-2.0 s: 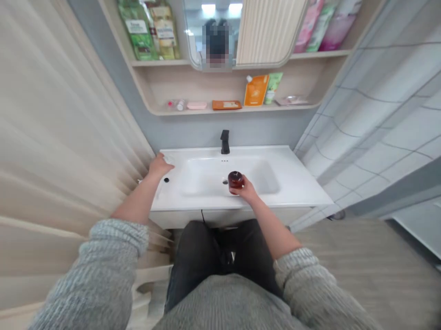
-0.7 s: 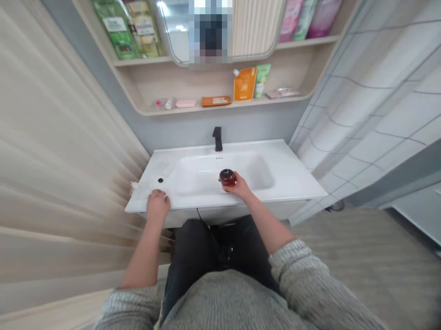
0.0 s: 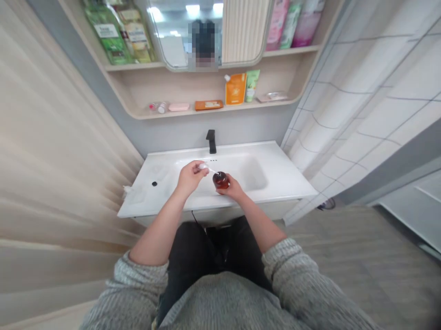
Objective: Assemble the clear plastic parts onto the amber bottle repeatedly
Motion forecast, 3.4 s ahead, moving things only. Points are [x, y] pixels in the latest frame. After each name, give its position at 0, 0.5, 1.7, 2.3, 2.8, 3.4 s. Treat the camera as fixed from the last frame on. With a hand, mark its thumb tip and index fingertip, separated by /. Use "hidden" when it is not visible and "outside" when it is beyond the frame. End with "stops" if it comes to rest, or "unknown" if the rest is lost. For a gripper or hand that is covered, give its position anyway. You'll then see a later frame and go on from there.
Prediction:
white pump head with tube: [204, 167] [218, 173] [168, 152] [147, 157] [154, 166] hidden
left hand: [208, 170]/[206, 165] [220, 176]/[220, 174] [172, 155]/[168, 152] [151, 161]/[148, 160] [157, 168]/[154, 167] [157, 171]/[154, 169]

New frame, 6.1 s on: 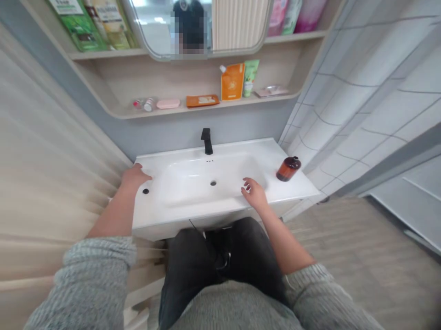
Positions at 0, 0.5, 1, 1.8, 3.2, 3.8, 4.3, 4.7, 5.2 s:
white pump head with tube: hidden [208, 226] [223, 252] [219, 269] [215, 255] [214, 248] [217, 250] [215, 249] [193, 225]
clear plastic bottle: hidden [216, 235] [234, 255] [235, 265] [230, 256] [229, 253] [230, 254] [229, 258] [210, 233]
left hand: [152, 174]/[142, 170] [214, 242]/[215, 224] [228, 251]/[232, 242] [220, 273]/[235, 260] [219, 255]/[218, 238] [217, 251]/[214, 253] [220, 253]/[222, 248] [221, 253]/[219, 250] [195, 226]/[193, 222]
right hand: [243, 188]/[242, 180] [222, 243]/[217, 214] [224, 267]/[228, 231] [223, 279]/[228, 239] [220, 277]/[224, 238] [220, 271]/[225, 234] [222, 273]/[224, 232] [226, 276]/[222, 232] [217, 241]/[217, 212]

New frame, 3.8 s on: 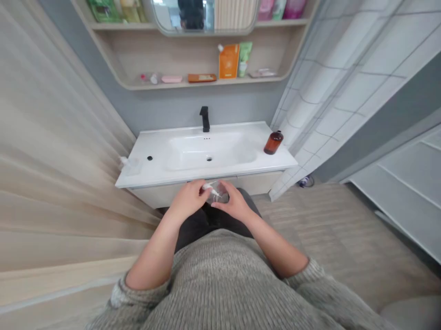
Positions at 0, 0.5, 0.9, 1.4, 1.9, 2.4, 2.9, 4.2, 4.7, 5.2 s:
amber bottle: [274, 143] [274, 143] [274, 143] [274, 143] [274, 143] [274, 143] [274, 143] [273, 144] [230, 156] [215, 172]
small black cap: [150, 158] [150, 158] [150, 158] [150, 158] [150, 158] [150, 158] hidden [175, 163] [204, 148] [210, 159]
white pump head with tube: [207, 188] [209, 188] [208, 188] [191, 174] [172, 161] [157, 150] [144, 141] stops
clear plastic bottle: [218, 192] [219, 193] [218, 195] [204, 181] [182, 167] [164, 156] [150, 147] stops
left hand: [209, 189]/[207, 192] [211, 190]/[214, 188] [213, 190]/[211, 189] [193, 175]/[192, 173] [147, 138]/[139, 138] [149, 142]/[140, 143] [155, 159]/[149, 156] [180, 161]/[178, 163] [207, 150]/[201, 147] [219, 160]/[216, 155]
right hand: [211, 205]/[216, 181] [212, 206]/[216, 181] [215, 206]/[214, 181] [210, 187]/[211, 168] [228, 155]/[228, 154] [229, 155]/[229, 155] [229, 156]/[228, 156] [264, 143]/[275, 140] [221, 162]/[229, 150] [207, 186]/[210, 166]

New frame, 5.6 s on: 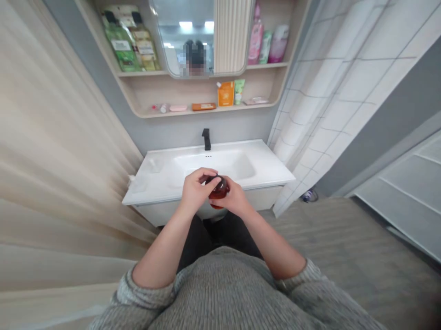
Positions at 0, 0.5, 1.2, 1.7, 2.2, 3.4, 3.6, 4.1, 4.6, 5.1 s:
amber bottle: [218, 191] [217, 191] [218, 188] [213, 188] [157, 182] [149, 180] stops
small black cap: [213, 179] [211, 177] [212, 178] [206, 180] [149, 174] [142, 172] stops
white pump head with tube: [132, 179] [132, 179] [132, 179] [132, 179] [132, 179] [132, 179] [132, 179] [132, 179] [125, 183] [183, 184]
clear plastic bottle: [139, 185] [139, 185] [139, 185] [139, 185] hidden hidden hidden hidden [135, 190] [193, 190]
left hand: [218, 179]/[216, 177] [217, 180]/[216, 172] [217, 181]/[212, 173] [210, 181]/[209, 175] [156, 173]/[150, 169] [182, 182]/[183, 184] [184, 184]/[185, 187] [137, 177]/[136, 171] [131, 183]/[125, 184] [187, 184]/[184, 181]
right hand: [209, 201]/[214, 180] [209, 201]/[214, 180] [209, 200]/[214, 179] [203, 200]/[208, 179] [229, 179]/[229, 176] [237, 177]/[237, 178] [237, 177]/[237, 178] [237, 177]/[237, 178] [237, 177]/[237, 178] [214, 188]/[211, 176]

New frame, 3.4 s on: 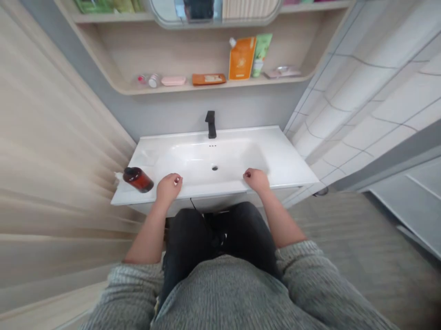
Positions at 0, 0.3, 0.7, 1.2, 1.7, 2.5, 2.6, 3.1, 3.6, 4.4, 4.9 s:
white pump head with tube: [118, 176] [118, 176] [118, 176] [110, 183] [179, 194] [215, 198] [215, 198] [211, 198] [213, 203] [215, 202] [217, 181]
clear plastic bottle: hidden hidden hidden [123, 191] [191, 206] [227, 207] [228, 207] [224, 216] [228, 211] [230, 208] [284, 178]
left hand: [181, 180]/[182, 182] [183, 181]/[184, 184] [122, 178]/[120, 171] [116, 184]/[110, 184] [185, 197]/[181, 191] [218, 202]/[219, 193] [218, 205]/[220, 194] [214, 200]/[215, 197] [216, 204]/[218, 200] [217, 206]/[220, 200] [222, 182]/[218, 179]
right hand: [246, 175]/[246, 175] [246, 175]/[246, 175] [246, 175]/[246, 175] [247, 175]/[246, 175] [220, 198]/[217, 180] [214, 215]/[216, 190] [214, 213]/[217, 189] [211, 227]/[212, 194] [213, 225]/[215, 194] [217, 219]/[220, 191] [264, 181]/[277, 170]

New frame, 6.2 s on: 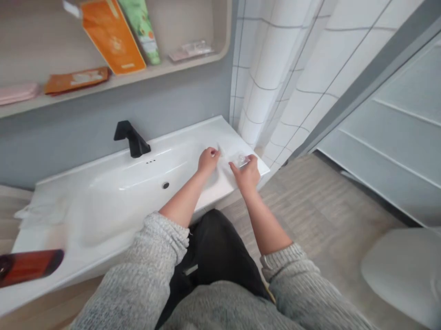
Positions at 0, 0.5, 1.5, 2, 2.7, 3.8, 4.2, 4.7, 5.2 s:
amber bottle: hidden hidden outside outside outside outside outside [47, 271] [84, 214]
small black cap: hidden hidden outside outside hidden hidden hidden [147, 170] [160, 141]
clear plastic bottle: [240, 162] [237, 163] [230, 171] stops
left hand: [218, 152]/[218, 154] [134, 226]/[138, 227] [46, 251]/outside [126, 274]/[94, 267] [150, 309]/[124, 286] [153, 303]/[130, 278] [148, 300]/[127, 275] [128, 242]/[107, 228] [134, 215]/[115, 204]
right hand: [232, 162]/[247, 157] [230, 165]/[245, 157] [202, 212]/[202, 206] [105, 289]/[125, 260] outside outside outside [168, 167]/[168, 158] [171, 143]/[173, 136]

